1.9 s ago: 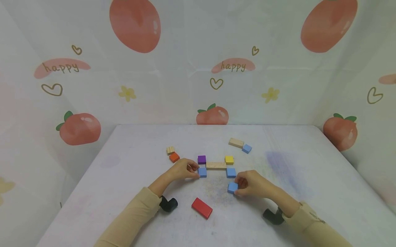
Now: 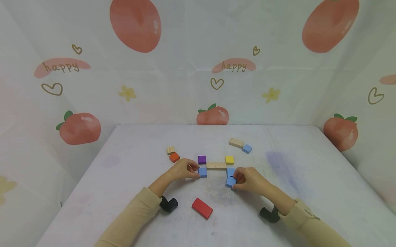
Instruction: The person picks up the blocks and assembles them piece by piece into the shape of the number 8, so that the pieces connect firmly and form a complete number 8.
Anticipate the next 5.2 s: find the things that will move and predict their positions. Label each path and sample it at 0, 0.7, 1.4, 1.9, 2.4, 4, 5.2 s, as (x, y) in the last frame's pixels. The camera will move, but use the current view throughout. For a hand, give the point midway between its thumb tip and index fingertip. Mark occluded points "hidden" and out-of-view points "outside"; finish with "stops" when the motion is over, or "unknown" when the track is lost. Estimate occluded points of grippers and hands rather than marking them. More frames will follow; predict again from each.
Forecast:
orange square block: (174, 157) (174, 157) (174, 157) (174, 157) (174, 157) (190, 167) (203, 180)
left hand: (197, 174) (197, 174) (183, 162) (169, 158) (170, 159) (186, 170) (199, 184)

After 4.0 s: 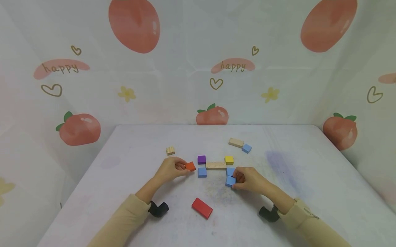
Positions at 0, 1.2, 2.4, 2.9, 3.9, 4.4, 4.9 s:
orange square block: (190, 167) (202, 180) stops
left hand: (185, 170) (198, 184) stops

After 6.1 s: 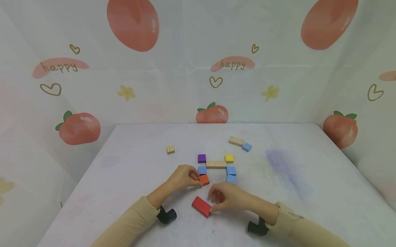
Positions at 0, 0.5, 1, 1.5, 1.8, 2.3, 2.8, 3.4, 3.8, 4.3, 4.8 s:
red rectangular block: (202, 207) (202, 207) (203, 206) (208, 202) (212, 197) (216, 189) (218, 185) stops
right hand: (209, 206) (204, 211) (204, 212) (210, 207) (215, 201) (219, 192) (221, 189) stops

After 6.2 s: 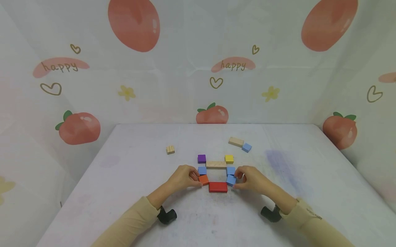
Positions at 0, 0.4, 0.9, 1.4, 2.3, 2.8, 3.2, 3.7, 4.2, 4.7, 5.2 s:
left hand: (199, 183) (199, 184) (199, 184) (199, 183) (197, 178) (194, 169) (196, 171) stops
right hand: (233, 185) (233, 185) (233, 183) (233, 183) (235, 173) (233, 172) (232, 173) (232, 173) (233, 169) (248, 150) (248, 149)

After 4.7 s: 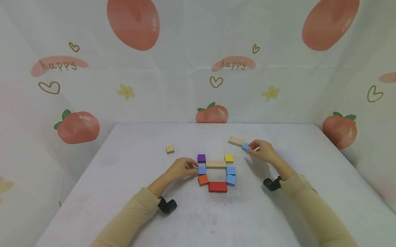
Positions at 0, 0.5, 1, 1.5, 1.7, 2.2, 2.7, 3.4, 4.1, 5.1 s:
light blue square block: (246, 147) (246, 146) (246, 147) (247, 147) (247, 145) (237, 146) (229, 148) (227, 150) stops
right hand: (248, 150) (248, 149) (248, 149) (249, 149) (249, 148) (238, 148) (230, 149) (227, 150) stops

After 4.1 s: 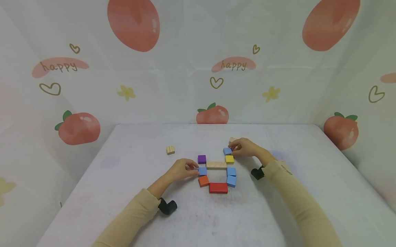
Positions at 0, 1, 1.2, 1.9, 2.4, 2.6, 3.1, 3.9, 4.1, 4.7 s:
left hand: (197, 172) (197, 172) (197, 173) (195, 170) (174, 152) (165, 149) (162, 151) (165, 151) (165, 151) (170, 148)

